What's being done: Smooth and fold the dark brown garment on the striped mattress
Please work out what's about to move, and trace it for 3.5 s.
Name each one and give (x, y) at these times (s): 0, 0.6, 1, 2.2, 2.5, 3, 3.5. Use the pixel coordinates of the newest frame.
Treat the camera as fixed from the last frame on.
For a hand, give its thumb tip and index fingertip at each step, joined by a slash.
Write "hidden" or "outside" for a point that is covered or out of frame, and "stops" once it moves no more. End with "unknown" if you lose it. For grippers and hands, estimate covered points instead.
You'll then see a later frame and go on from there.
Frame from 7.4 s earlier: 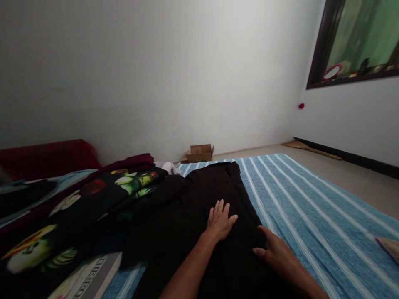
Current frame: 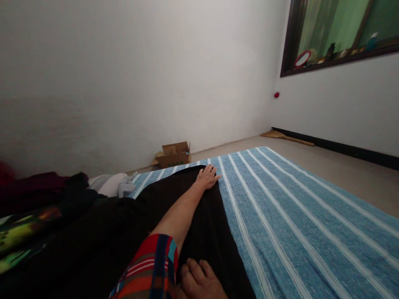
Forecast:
dark brown garment: (196, 233) (191, 242) (190, 242) (197, 227) (195, 226) (194, 224) (190, 224)
left hand: (220, 176)/(217, 169) (226, 194)/(220, 185) (226, 194)/(219, 185) (209, 167)/(208, 168) (207, 172)/(205, 172) (206, 167)/(205, 170) (208, 180)/(204, 183)
right hand: outside/(173, 286) outside/(175, 287) (189, 272)/(196, 248) (195, 255)/(208, 226) stops

